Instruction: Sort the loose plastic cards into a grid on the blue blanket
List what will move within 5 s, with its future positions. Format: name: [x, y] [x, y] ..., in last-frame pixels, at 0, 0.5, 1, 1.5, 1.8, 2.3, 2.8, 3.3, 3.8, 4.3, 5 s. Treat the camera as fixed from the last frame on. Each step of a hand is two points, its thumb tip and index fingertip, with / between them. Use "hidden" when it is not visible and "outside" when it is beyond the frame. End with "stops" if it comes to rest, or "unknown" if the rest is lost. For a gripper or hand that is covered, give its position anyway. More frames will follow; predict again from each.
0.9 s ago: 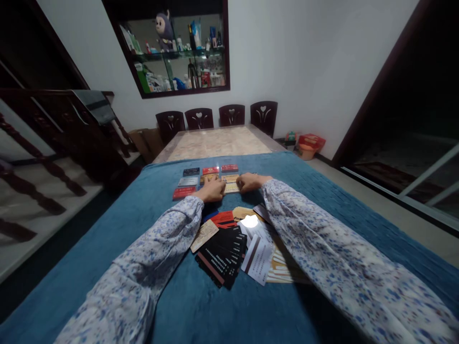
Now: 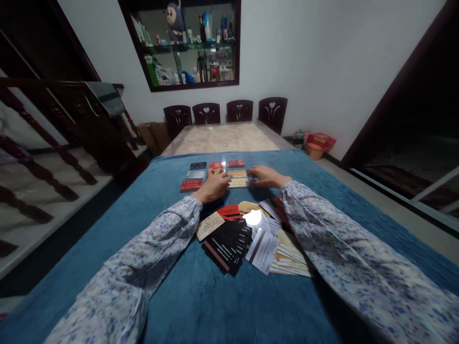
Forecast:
beige plastic card: [210, 226] [210, 226] [210, 226] [210, 226] [209, 226] [209, 226] [209, 221] [206, 216] [204, 212] [207, 206] [210, 203]
left hand: [227, 184]/[231, 186] [215, 190]/[221, 193] [198, 206]/[206, 206] [194, 219]/[202, 220] [201, 238]/[203, 229] [200, 241]/[204, 234] [194, 230]/[198, 235] [190, 223]/[193, 225] [189, 216]/[196, 210] [197, 216]/[199, 201] [197, 210]/[201, 195]
right hand: [251, 183]/[248, 178] [246, 183]/[242, 186] [232, 192]/[229, 196] [223, 212]/[219, 212] [219, 220]/[215, 217] [223, 223]/[221, 225] [222, 220]/[216, 221] [218, 215]/[217, 218] [215, 210]/[209, 204] [220, 204]/[212, 198] [221, 204]/[213, 195]

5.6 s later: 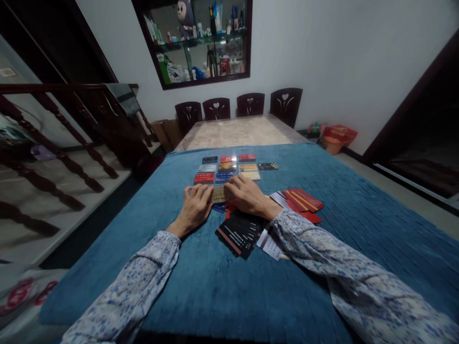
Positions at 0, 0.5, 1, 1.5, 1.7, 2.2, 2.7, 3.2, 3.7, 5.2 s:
beige plastic card: [222, 194] [223, 192] [230, 186] [241, 178] [243, 174] [248, 171] [250, 172] stops
left hand: [210, 202]/[214, 188] [211, 201]/[214, 186] [220, 194]/[224, 179] [229, 186]/[235, 174] [232, 184]/[237, 174] [236, 180]/[241, 174] [238, 180]/[242, 178] [237, 180]/[241, 181] [237, 182]/[241, 180] [222, 186]/[227, 182]
right hand: [227, 199]/[224, 189] [230, 198]/[226, 187] [241, 188]/[235, 181] [252, 181]/[249, 179] [255, 180]/[251, 176] [259, 177]/[255, 174] [261, 178]/[257, 178] [259, 177]/[256, 178] [258, 178]/[252, 177] [254, 175]/[247, 172]

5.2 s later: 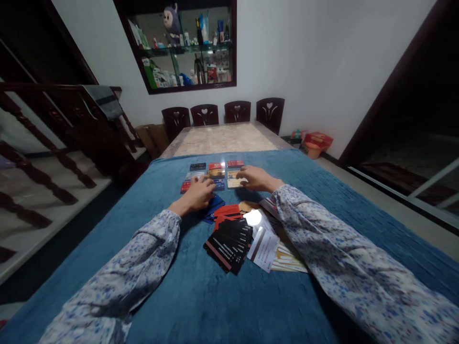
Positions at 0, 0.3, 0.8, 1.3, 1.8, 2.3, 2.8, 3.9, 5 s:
blue plastic card: [214, 202] [214, 202] [214, 202] [208, 204] [204, 205] [203, 205] [201, 205] [200, 205] [202, 200]
left hand: [211, 195]/[216, 190] [204, 201]/[211, 195] [206, 213]/[209, 204] [203, 214]/[206, 208] [193, 212]/[201, 207] [192, 214]/[201, 210] [193, 212]/[195, 216] [187, 209]/[196, 207] [190, 207]/[195, 194]
right hand: [243, 183]/[236, 180] [234, 188]/[227, 186] [222, 199]/[216, 193] [218, 205]/[212, 201] [214, 210]/[209, 206] [212, 215]/[209, 209] [210, 213]/[210, 211] [210, 204]/[207, 207] [216, 204]/[206, 194]

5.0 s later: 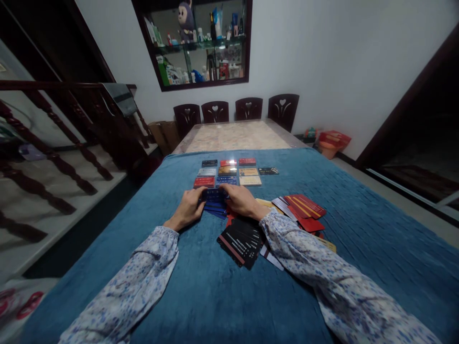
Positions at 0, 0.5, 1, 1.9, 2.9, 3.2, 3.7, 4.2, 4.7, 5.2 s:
blue plastic card: [214, 195] [214, 194] [215, 193] [222, 184] [226, 180] stops
left hand: [202, 202]/[207, 190] [204, 202]/[207, 187] [205, 201]/[209, 187] [213, 190]/[218, 182] [217, 187]/[221, 181] [217, 186]/[220, 182] [216, 187]/[220, 182] [216, 187]/[221, 182] [216, 185]/[221, 178] [213, 186]/[219, 182]
right hand: [228, 199]/[218, 189] [227, 200]/[220, 187] [227, 200]/[223, 192] [232, 190]/[232, 184] [235, 187]/[233, 180] [235, 187]/[234, 181] [234, 190]/[235, 182] [234, 190]/[233, 181] [235, 187]/[233, 176] [234, 185]/[230, 180]

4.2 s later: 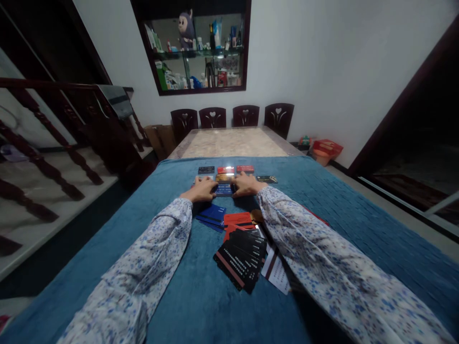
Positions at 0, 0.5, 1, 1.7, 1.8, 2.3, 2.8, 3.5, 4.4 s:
left hand: [213, 195]/[218, 190] [213, 193]/[219, 185] [209, 195]/[216, 190] [198, 214]/[206, 205] [198, 216]/[206, 207] [198, 220]/[208, 210] [199, 221]/[207, 215] [195, 214]/[206, 211] [194, 211]/[204, 203]
right hand: [232, 199]/[230, 189] [233, 196]/[231, 184] [231, 194]/[227, 188] [221, 209]/[218, 201] [220, 213]/[217, 205] [213, 227]/[218, 217] [215, 225]/[217, 218] [216, 213]/[218, 217] [223, 207]/[213, 199]

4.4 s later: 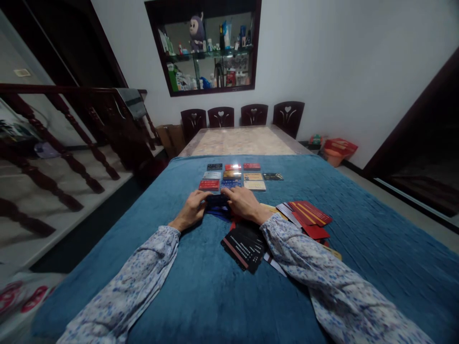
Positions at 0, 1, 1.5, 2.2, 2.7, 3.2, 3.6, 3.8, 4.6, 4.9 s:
blue plastic card: [217, 200] [217, 198] [218, 197] [222, 196] [227, 192] [231, 186] stops
left hand: [204, 203]/[213, 196] [209, 206]/[213, 190] [209, 205]/[213, 190] [212, 204]/[218, 190] [217, 198]/[222, 187] [222, 192]/[227, 182] [223, 190]/[227, 182] [223, 190]/[227, 182] stops
right hand: [230, 200]/[221, 193] [229, 204]/[223, 189] [229, 204]/[226, 191] [231, 204]/[230, 194] [235, 198]/[235, 192] [239, 192]/[240, 185] [239, 190]/[238, 183] [239, 190]/[238, 182] [240, 194]/[238, 184] [238, 195]/[237, 185]

